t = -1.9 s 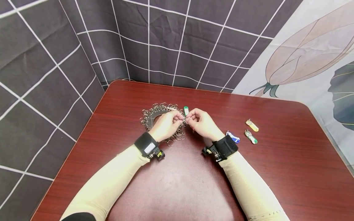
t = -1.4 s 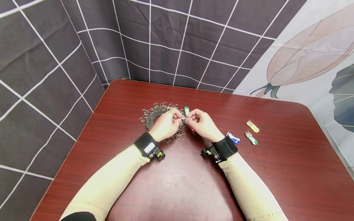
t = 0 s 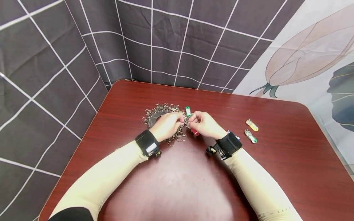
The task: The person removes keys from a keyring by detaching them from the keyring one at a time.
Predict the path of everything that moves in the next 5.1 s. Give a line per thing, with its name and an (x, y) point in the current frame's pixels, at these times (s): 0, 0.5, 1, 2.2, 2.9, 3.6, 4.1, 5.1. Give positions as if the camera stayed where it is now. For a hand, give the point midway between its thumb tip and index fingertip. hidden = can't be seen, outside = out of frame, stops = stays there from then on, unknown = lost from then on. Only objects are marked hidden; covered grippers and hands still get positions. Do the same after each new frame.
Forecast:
key with red tag: (194, 131) (199, 126) (222, 123) hidden (231, 122) stops
key with green tag: (188, 112) (188, 112) (188, 112) (188, 112) (188, 114) (193, 120) (198, 123) (198, 121)
left hand: (185, 124) (185, 125) (177, 125) (180, 124) (186, 121) (184, 121) (183, 122) (188, 120)
right hand: (192, 124) (199, 120) (221, 118) (212, 114) (192, 120) (193, 122) (199, 127) (196, 121)

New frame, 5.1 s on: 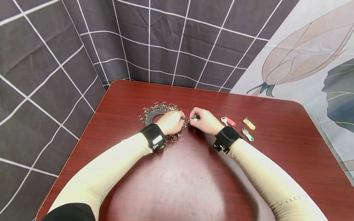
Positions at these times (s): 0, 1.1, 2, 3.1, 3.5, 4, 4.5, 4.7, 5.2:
right hand: (194, 120) (189, 123) (187, 124) (187, 120) (188, 121) (186, 120) stops

